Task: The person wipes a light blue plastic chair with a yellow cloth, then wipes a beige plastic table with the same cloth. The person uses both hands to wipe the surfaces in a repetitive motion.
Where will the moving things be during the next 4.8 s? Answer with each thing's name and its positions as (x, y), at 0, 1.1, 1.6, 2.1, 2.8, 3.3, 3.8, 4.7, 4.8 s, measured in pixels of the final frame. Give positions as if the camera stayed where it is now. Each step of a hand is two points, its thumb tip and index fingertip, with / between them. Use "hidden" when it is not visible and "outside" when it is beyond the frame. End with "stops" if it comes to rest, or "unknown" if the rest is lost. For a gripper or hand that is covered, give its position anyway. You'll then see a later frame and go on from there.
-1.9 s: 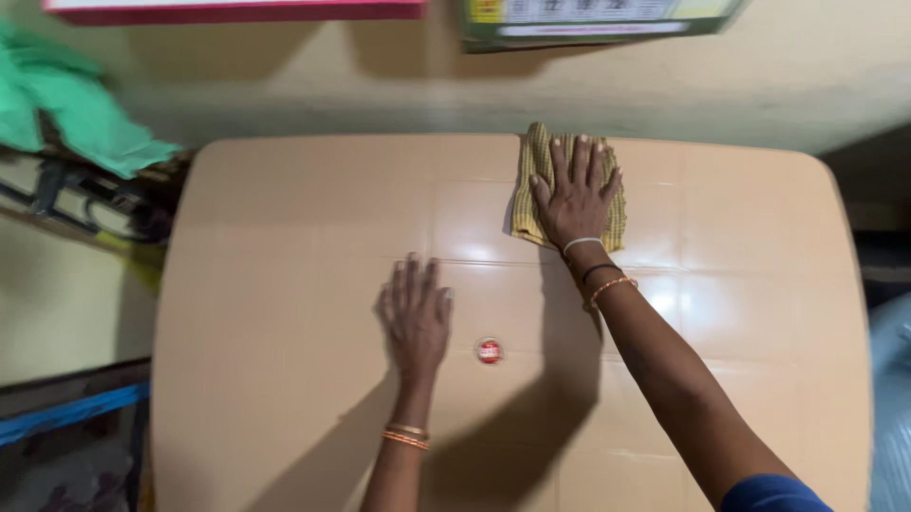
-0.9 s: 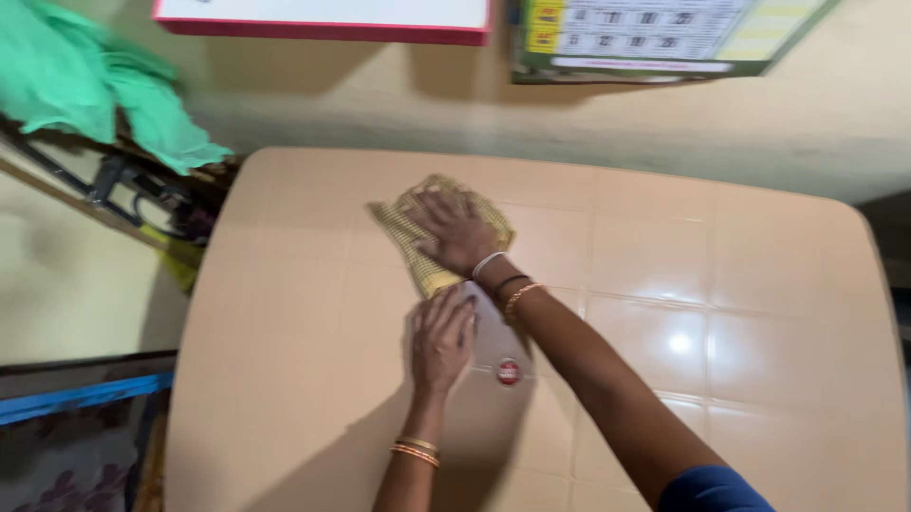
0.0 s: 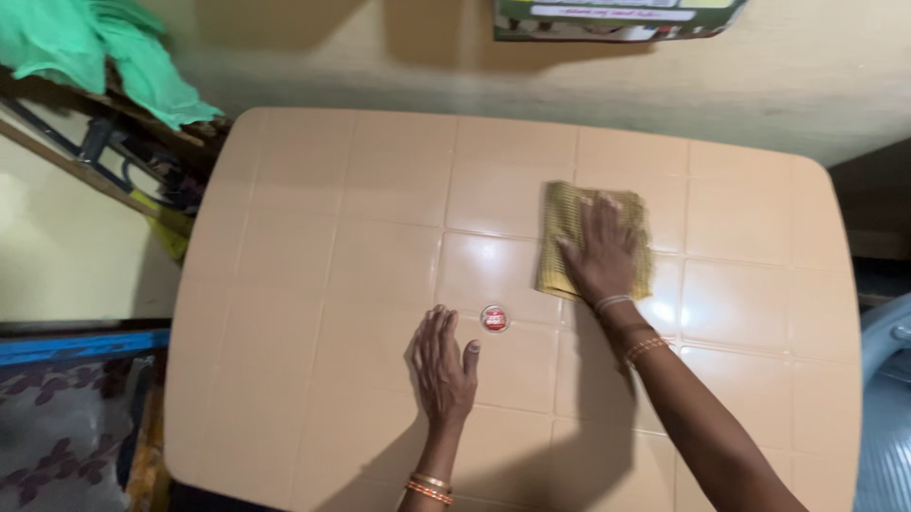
yellow checked cloth: (596, 243) (641, 324) (460, 436) (719, 451) (394, 346) (382, 161) (295, 263) (425, 448) (475, 433)
left hand: (473, 341)/(448, 312) (438, 360)/(405, 331) (419, 369)/(408, 342) (433, 380)/(410, 345) (376, 357)/(351, 336) (404, 315)/(370, 296) (338, 338)/(311, 336) (453, 459)/(403, 472) (508, 450)/(453, 451)
right hand: (559, 238)/(588, 199) (609, 327)/(616, 285) (430, 466)/(415, 432) (700, 497)/(672, 439) (373, 376)/(345, 344) (345, 165)/(345, 129) (266, 289)/(244, 260) (426, 496)/(385, 490) (475, 481)/(432, 465)

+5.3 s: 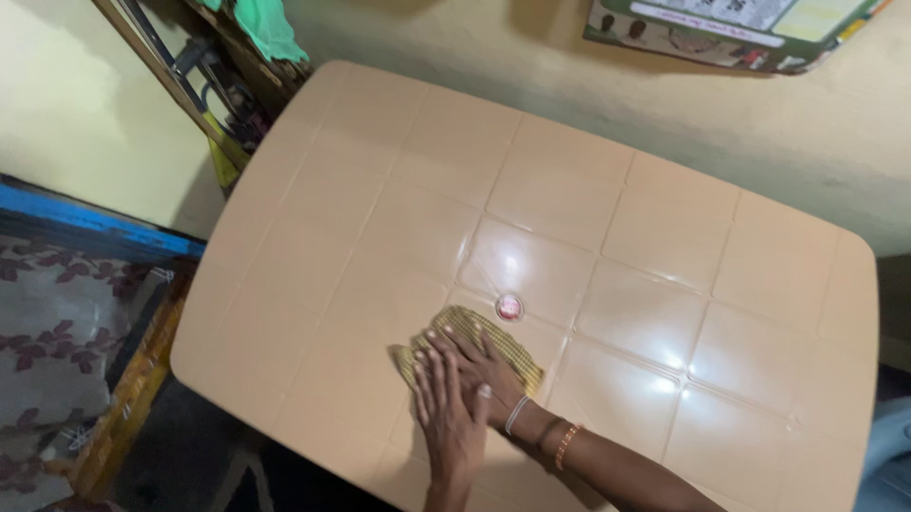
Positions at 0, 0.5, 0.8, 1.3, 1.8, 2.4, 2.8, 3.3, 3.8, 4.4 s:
yellow checked cloth: (470, 363) (406, 193) (446, 145) (600, 178) (815, 283) (526, 197) (577, 177) (808, 369) (508, 238) (707, 308)
left hand: (485, 387)/(445, 352) (405, 224)/(371, 202) (416, 224)/(389, 200) (436, 250)/(412, 223) (444, 268)/(428, 242) (460, 261)/(425, 233) (461, 271)/(440, 242) (463, 273)/(440, 245) (435, 267)/(409, 241) (450, 274)/(442, 249)
right hand: (434, 402)/(421, 351) (370, 200)/(360, 167) (420, 131)/(419, 101) (582, 155)/(591, 129) (819, 259)/(857, 242) (487, 180)/(517, 146) (556, 160)/(572, 132) (811, 337)/(859, 338) (472, 225)/(494, 189) (689, 282)/(725, 260)

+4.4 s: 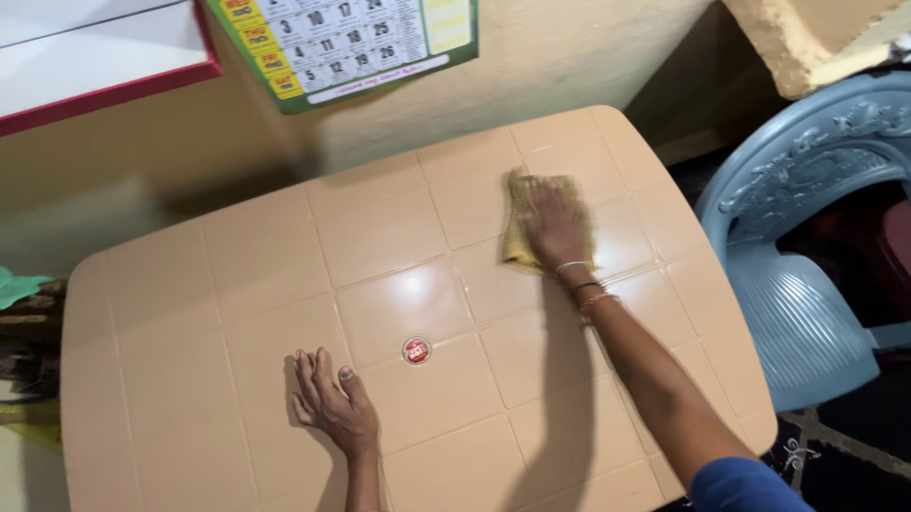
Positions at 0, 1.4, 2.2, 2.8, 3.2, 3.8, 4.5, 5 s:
yellow checked cloth: (548, 225) (511, 343) (490, 434) (554, 362) (507, 220) (598, 133) (707, 300) (676, 408)
left hand: (343, 368)/(320, 352) (360, 378)/(338, 361) (358, 373)/(346, 355) (500, 348)/(485, 320) (503, 244)/(479, 220) (523, 218)/(496, 198) (522, 244)/(501, 212) (514, 275)/(494, 245)
right hand: (522, 217)/(532, 183) (481, 355)/(471, 313) (457, 444)/(455, 397) (516, 368)/(517, 324) (483, 234)/(473, 196) (568, 126)/(573, 95) (680, 292)/(686, 259) (634, 413)/(654, 365)

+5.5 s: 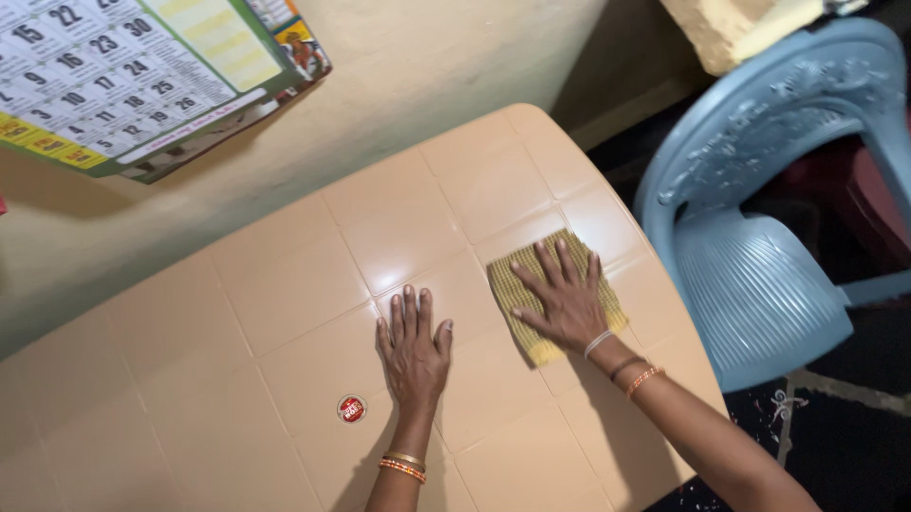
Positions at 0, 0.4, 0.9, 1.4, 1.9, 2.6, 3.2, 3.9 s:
yellow checked cloth: (555, 297) (486, 174) (416, 265) (529, 435) outside (340, 256) (296, 406) outside
left hand: (448, 322)/(422, 290) (448, 323)/(418, 291) (448, 328)/(407, 298) (534, 495)/(517, 457) (312, 468)/(291, 448) (303, 449)/(271, 432) (258, 473)/(224, 452) outside
right hand: (512, 312)/(513, 264) (441, 178)/(452, 136) (386, 293)/(365, 257) (492, 468)/(474, 421) outside (295, 261)/(292, 220) (260, 441)/(235, 403) outside

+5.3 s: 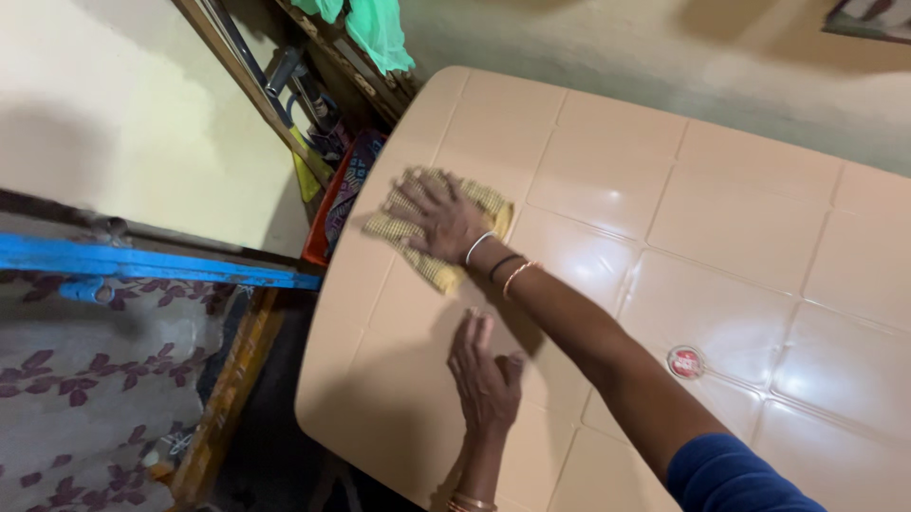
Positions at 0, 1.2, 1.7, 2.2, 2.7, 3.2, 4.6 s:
yellow checked cloth: (438, 228) outside (711, 297) (903, 258) outside outside outside
left hand: (516, 351)/(483, 316) (526, 372)/(502, 333) (610, 315)/(596, 271) (863, 272)/(895, 227) outside (896, 490)/outside outside
right hand: (399, 242)/(384, 205) outside (680, 270)/(724, 237) (874, 229)/(903, 188) outside outside outside

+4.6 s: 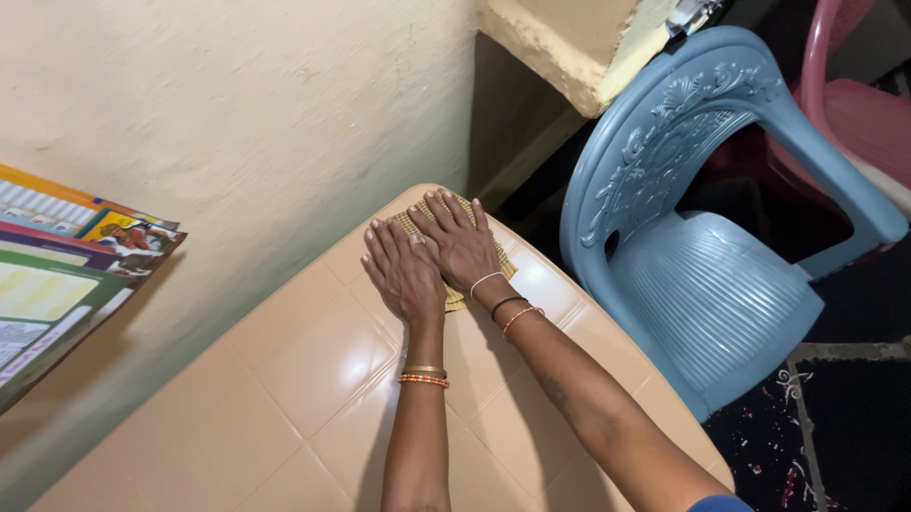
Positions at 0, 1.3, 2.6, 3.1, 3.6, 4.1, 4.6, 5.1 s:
yellow checked cloth: (448, 252) outside outside (516, 465) (459, 265) (408, 263) (335, 348) (237, 441)
left hand: (416, 238)/(390, 219) outside/(529, 468) outside (507, 441)/(494, 396) (441, 250)/(420, 221) (379, 250)/(358, 226) (296, 343)/(274, 320) (196, 443)/(167, 421)
right hand: (418, 243)/(414, 209) outside/(560, 468) outside (514, 445)/(530, 402) (449, 249)/(448, 213) (386, 248)/(384, 209) (304, 338)/(295, 297) (204, 436)/(187, 394)

